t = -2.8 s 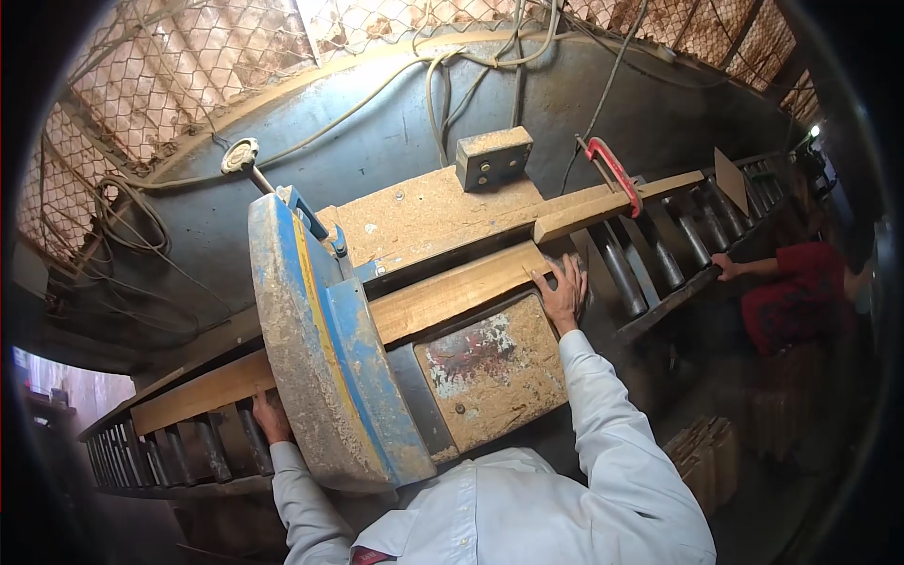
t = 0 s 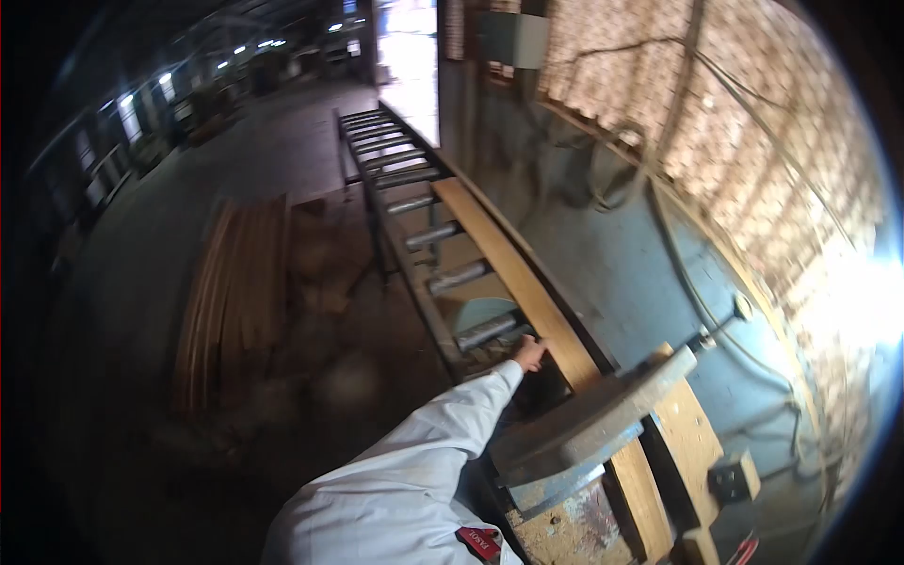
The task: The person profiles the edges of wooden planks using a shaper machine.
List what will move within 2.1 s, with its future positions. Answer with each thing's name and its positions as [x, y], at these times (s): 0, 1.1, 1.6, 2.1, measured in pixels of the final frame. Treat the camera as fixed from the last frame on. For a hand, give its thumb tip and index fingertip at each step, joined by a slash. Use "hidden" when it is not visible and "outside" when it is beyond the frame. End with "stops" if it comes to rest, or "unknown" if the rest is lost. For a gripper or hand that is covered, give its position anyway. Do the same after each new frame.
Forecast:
narrow wooden plank: [562, 346] [548, 359] [555, 363] [562, 366]
left hand: [549, 337]/[543, 344] [540, 388]/[532, 398] unknown
right hand: [646, 562]/[652, 563] outside unknown

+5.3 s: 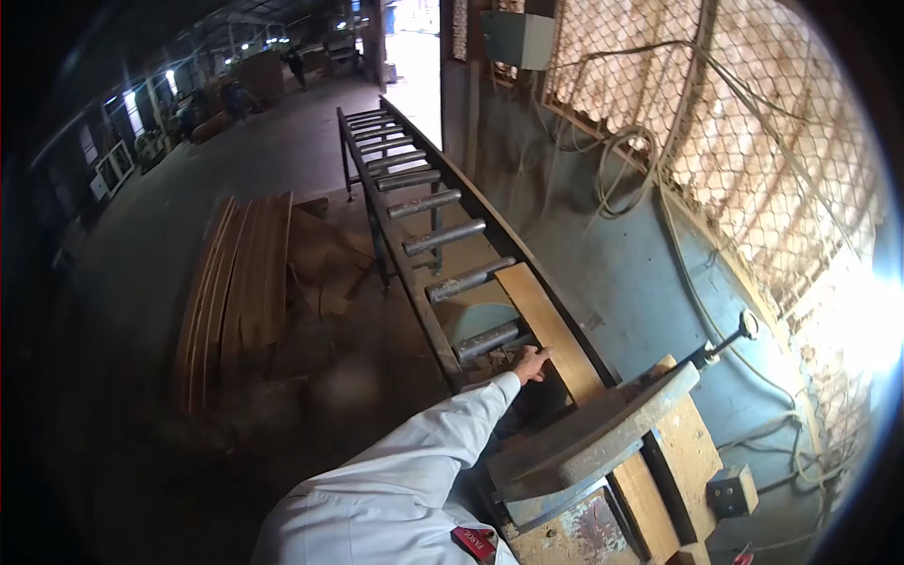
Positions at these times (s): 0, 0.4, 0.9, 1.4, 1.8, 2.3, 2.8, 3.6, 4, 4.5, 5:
narrow wooden plank: [586, 384] [615, 438] [561, 372] [553, 396] [549, 392] [567, 417] [603, 481] [639, 516] stops
short cut wooden board: hidden hidden [629, 530] [629, 562] outside outside outside hidden hidden hidden hidden
left hand: [552, 347]/[543, 352] [554, 350]/[548, 353] [546, 360]/[540, 362] [543, 405]/[531, 410] [538, 395]/[525, 399] [537, 394]/[533, 395] [540, 383]/[542, 385] [543, 395]/[545, 395] [539, 401]/[542, 399] [460, 353]/[463, 351] [422, 466]/[419, 459]
right hand: [654, 559]/outside outside outside outside outside outside outside outside stops

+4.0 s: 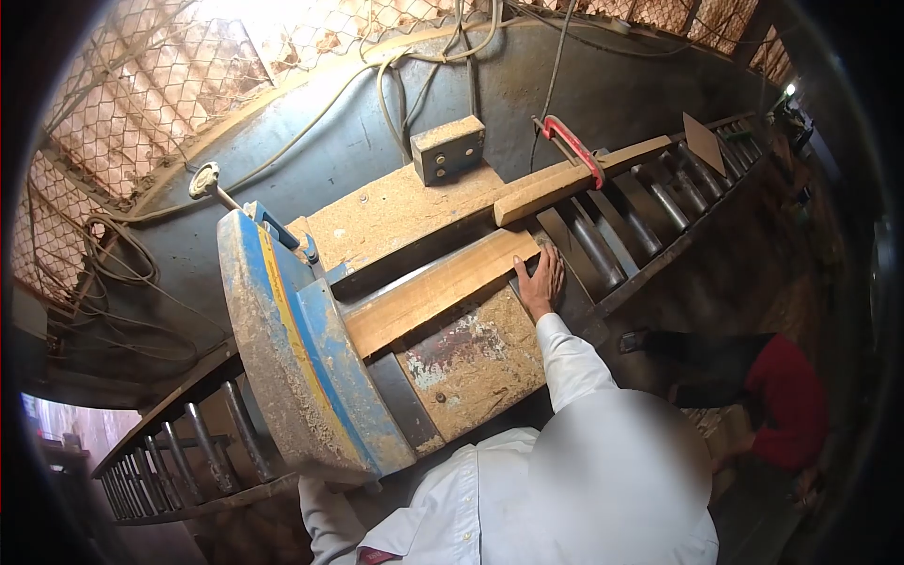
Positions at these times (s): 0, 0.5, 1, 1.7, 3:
left hand: [290, 418]/[292, 410] [259, 487]/[260, 479] [395, 489]/[390, 489] [403, 492]/[402, 494] [434, 503]/[437, 507]
right hand: [518, 260]/[546, 245] [514, 260]/[542, 245] [512, 260]/[535, 246] [500, 275]/[519, 258] [506, 266]/[527, 245]

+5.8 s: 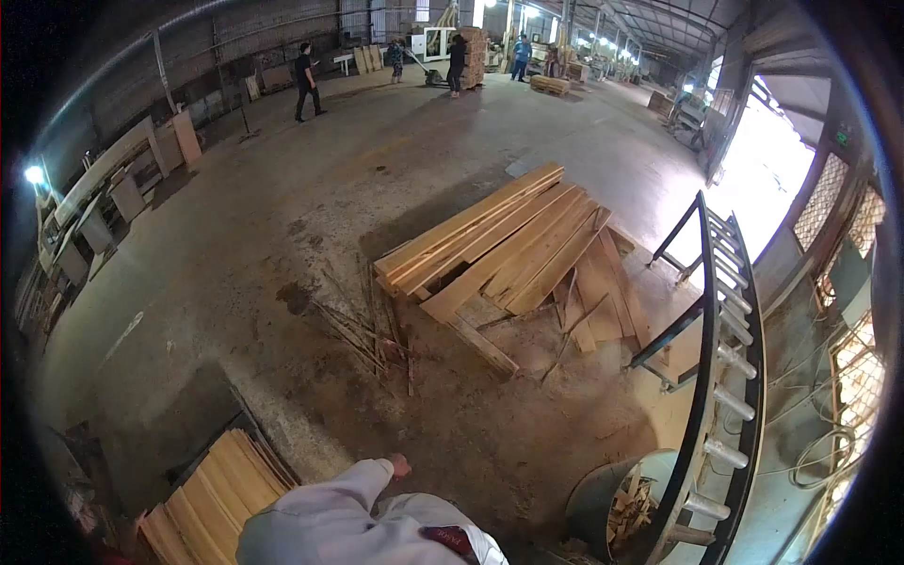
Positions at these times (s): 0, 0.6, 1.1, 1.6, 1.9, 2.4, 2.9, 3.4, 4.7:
long wide rough-edged plank: [497, 257] [497, 257] [497, 257] [497, 257] [497, 257] [497, 257] [497, 257] [497, 257] [494, 280]
left hand: [411, 474]/[401, 472] [430, 464]/[421, 468] [480, 390]/[476, 396] [456, 375]/[451, 380] [440, 345]/[439, 352] [442, 325]/[441, 329] [462, 316]/[459, 320] [477, 292]/[475, 295] [436, 298]/[431, 307]
right hand: [551, 564]/[555, 564] [575, 473]/[582, 473] [597, 409]/[601, 409] [590, 378]/[582, 385] [567, 382]/[564, 388] [563, 358]/[560, 365] [578, 350]/[574, 356] [590, 345]/[587, 350] [496, 317]/[508, 324]

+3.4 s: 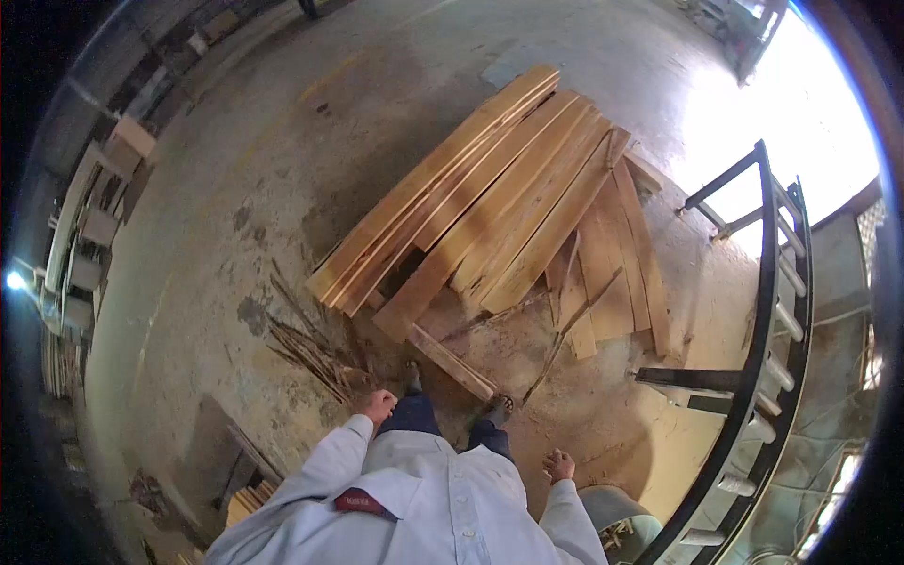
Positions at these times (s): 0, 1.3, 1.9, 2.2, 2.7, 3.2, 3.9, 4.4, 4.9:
long wide rough-edged plank: [480, 223] [445, 251] [472, 248] [482, 233] [492, 237] [523, 310] [529, 362] [501, 424] [476, 533]
left hand: [395, 398]/[394, 401] [385, 315]/[384, 321] [403, 342]/[409, 346] [408, 358]/[415, 358] [420, 376]/[427, 373] [452, 451]/[464, 468] [436, 457]/[429, 469] [466, 391]/[467, 397] [470, 490]/[476, 490]
right hand: [556, 449]/[553, 451] [421, 435]/[442, 434] [432, 396]/[445, 400] [422, 361]/[433, 354] [452, 377]/[457, 373] [493, 453]/[497, 449] [493, 553]/[498, 545] outside outside

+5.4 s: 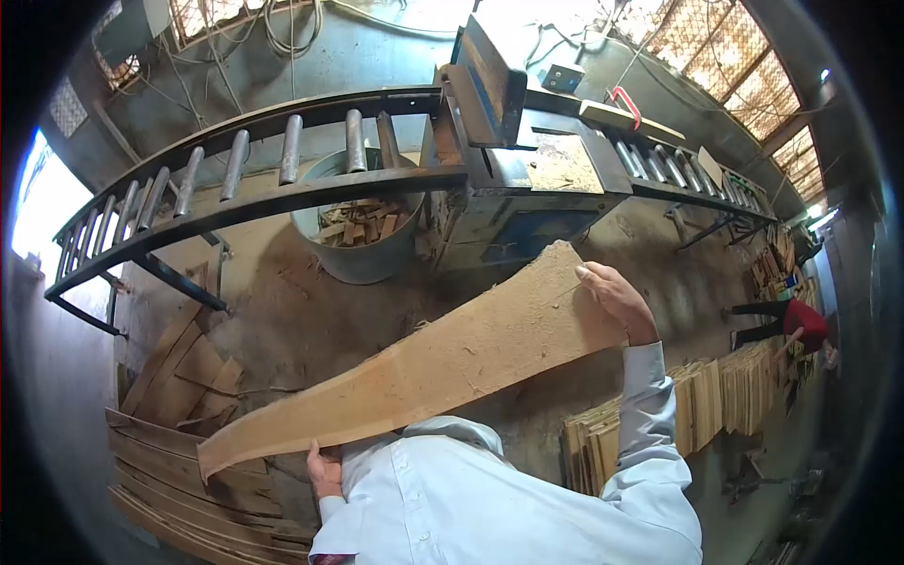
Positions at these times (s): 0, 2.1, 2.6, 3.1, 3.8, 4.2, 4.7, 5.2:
long wide rough-edged plank: [410, 381] [333, 175] [446, 192] [438, 157] [451, 105] [468, 104] stops
left hand: [312, 440]/[318, 430] [341, 203]/[336, 205] [325, 200]/[325, 209] [326, 172]/[325, 181] [373, 122]/[372, 129] [371, 128]/[373, 137] [379, 127]/[377, 136] [391, 120]/[391, 127]
right hand: [583, 268]/[575, 275] [624, 216]/[616, 220] [610, 212]/[599, 218] [596, 170]/[586, 180] [590, 127]/[594, 132] [590, 136]/[597, 137] stops

